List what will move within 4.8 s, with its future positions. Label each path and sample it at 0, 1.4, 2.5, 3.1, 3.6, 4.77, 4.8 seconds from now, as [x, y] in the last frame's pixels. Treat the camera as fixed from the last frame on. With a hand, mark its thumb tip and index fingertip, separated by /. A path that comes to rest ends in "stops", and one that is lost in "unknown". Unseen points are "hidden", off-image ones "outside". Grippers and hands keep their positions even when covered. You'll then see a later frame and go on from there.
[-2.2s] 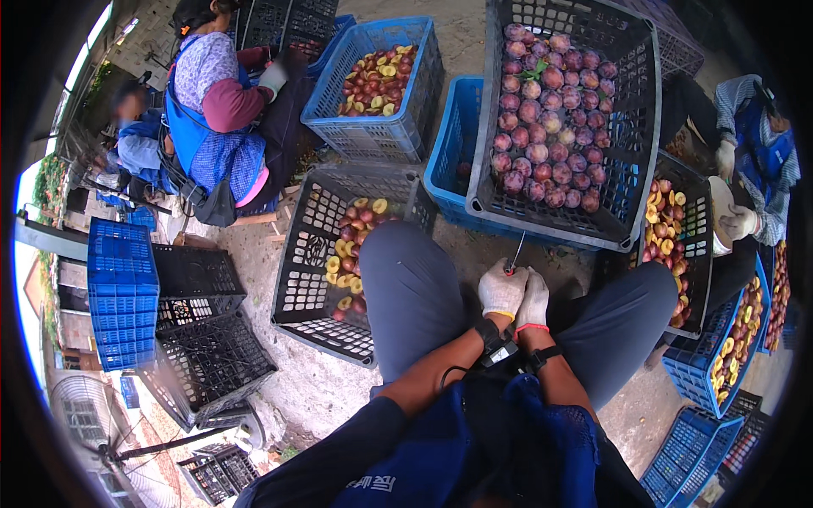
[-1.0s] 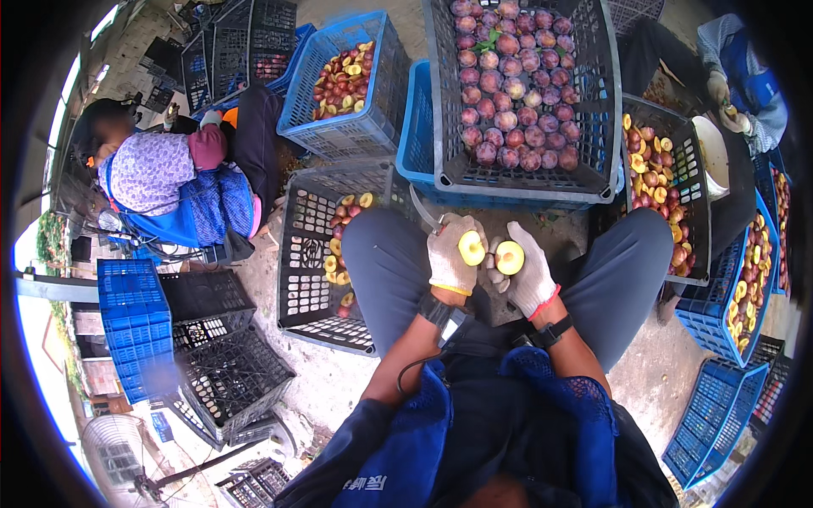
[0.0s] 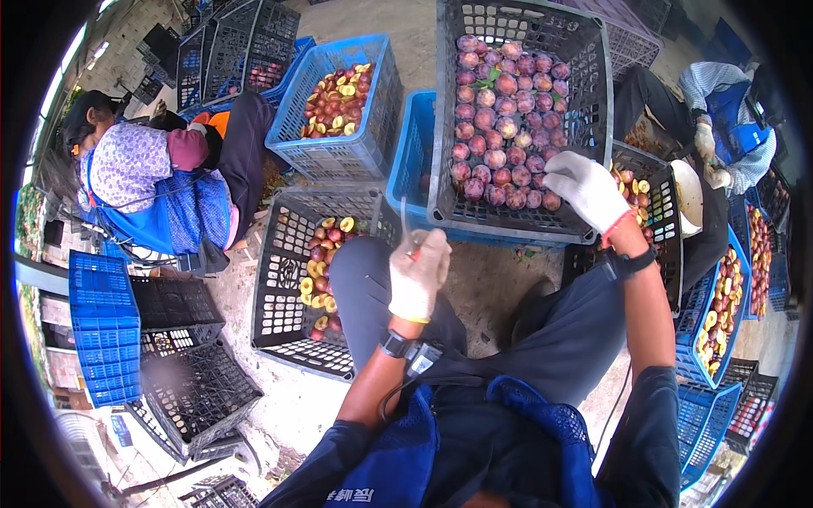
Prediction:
curved knife with orange handle: [408, 236] [439, 247] [499, 295] [494, 302] [489, 299] [489, 337] [491, 339]
reddish-purple plum: hidden [490, 243] [511, 313] [504, 320] [495, 327] [495, 342] [495, 344]
left hand: [437, 231]/[442, 250] [452, 260]/[463, 263] [494, 315]/[483, 320] [489, 320]/[481, 314] [480, 311]/[476, 316] [494, 338]/[488, 337] [493, 338]/[489, 336]
right hand: [552, 188]/[551, 176] [490, 274]/[488, 220] [495, 330]/[501, 298] [491, 337]/[492, 305] [483, 331]/[478, 317] [476, 366]/[486, 322] [474, 367]/[484, 324]

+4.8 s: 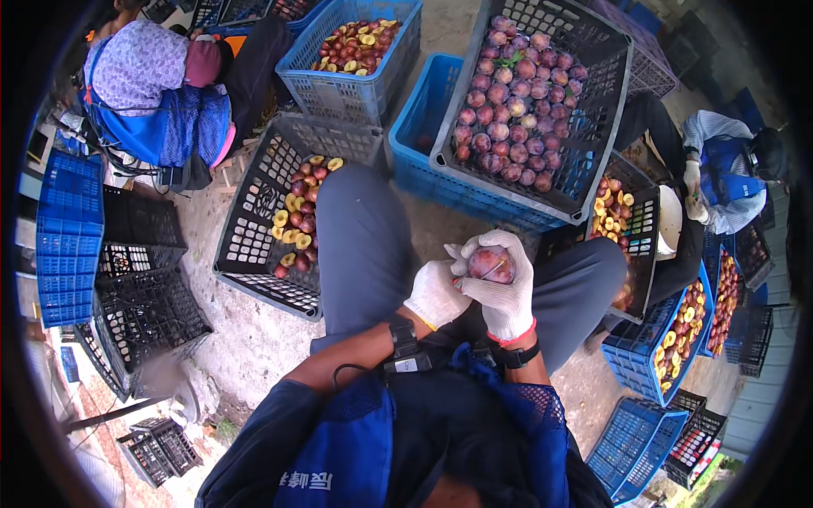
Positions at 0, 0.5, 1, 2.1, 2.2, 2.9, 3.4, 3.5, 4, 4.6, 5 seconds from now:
curved knife with orange handle: [473, 279] [482, 267] [469, 265] [474, 262] [471, 264] [470, 273] [467, 251] [461, 237] [450, 217] [489, 220] [498, 234]
reddish-purple plum: [492, 265] [480, 264] [476, 261] [499, 260] [497, 264] [503, 263] [569, 234] [548, 244] [474, 246] [473, 237] [473, 233]
left hand: [476, 278]/[470, 277] [477, 280]/[477, 263] [480, 285]/[478, 267] [483, 284]/[480, 262] [477, 289]/[480, 270] [481, 286]/[474, 280] [484, 271]/[475, 280] [490, 248]/[487, 254] [471, 220]/[471, 227] [490, 218]/[481, 219] [490, 225]/[483, 223]
right hand: [466, 288]/[483, 243] [454, 289]/[466, 247] [453, 283]/[465, 244] [477, 284]/[487, 245] [476, 285]/[492, 244] [483, 289]/[506, 244] [541, 258]/[570, 215] [522, 273]/[549, 220] [476, 239]/[480, 230] [496, 218]/[485, 221] [489, 224]/[480, 223]

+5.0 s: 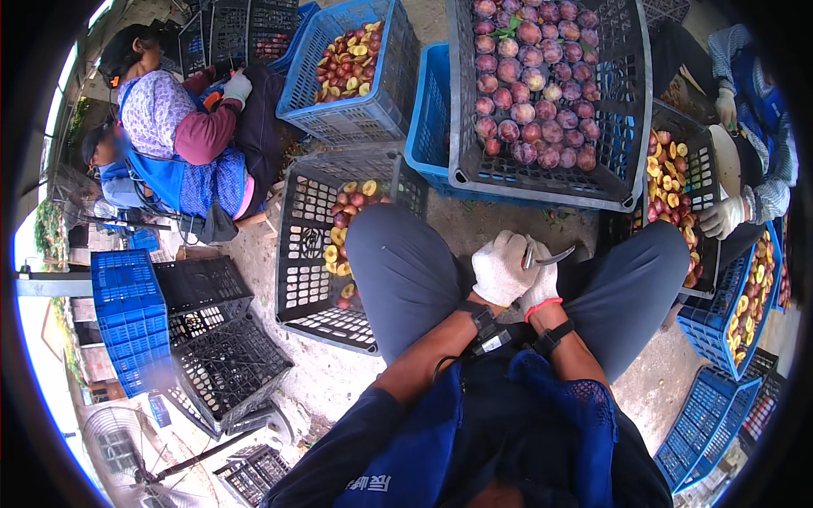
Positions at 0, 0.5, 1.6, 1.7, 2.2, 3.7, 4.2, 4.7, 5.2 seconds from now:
curved knife with orange handle: [542, 260] [460, 229] [433, 226] [507, 232] [494, 231] [519, 288] [526, 293] [518, 282] [519, 288]
purple plum: hidden hidden hidden hidden [498, 148] [551, 306] [550, 311] [537, 298] [533, 305]
left hand: [532, 251]/[524, 251] [499, 237]/[501, 243] [441, 223]/[437, 208] [507, 257]/[502, 250] [495, 251]/[488, 253] [521, 325]/[522, 314] [524, 322]/[527, 310] [516, 308]/[512, 304] [525, 325]/[522, 330]
right hand: [533, 246]/[523, 247] [526, 232]/[511, 244] [610, 156]/[611, 137] [536, 154]/[540, 139] [507, 157]/[496, 136] [543, 318]/[546, 291] [540, 325]/[543, 301] [535, 305]/[532, 280] [521, 328]/[525, 295]

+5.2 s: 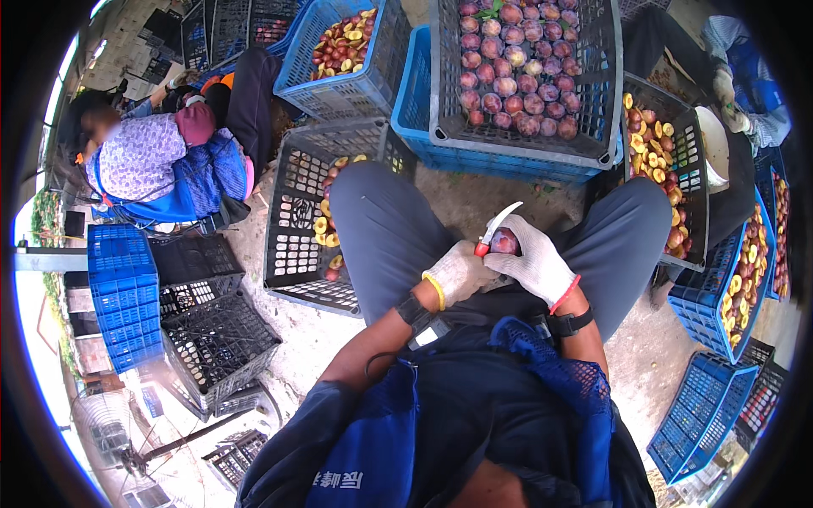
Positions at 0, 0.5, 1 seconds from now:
curved knife with orange handle: [490, 231] [477, 232] [505, 240]
purple plum: [503, 243] [523, 220] [512, 227]
left hand: [498, 269]/[495, 274] [492, 256]/[496, 250] [509, 253]/[503, 250]
right hand: [492, 266]/[494, 234] [517, 245]/[524, 201] [509, 248]/[512, 199]

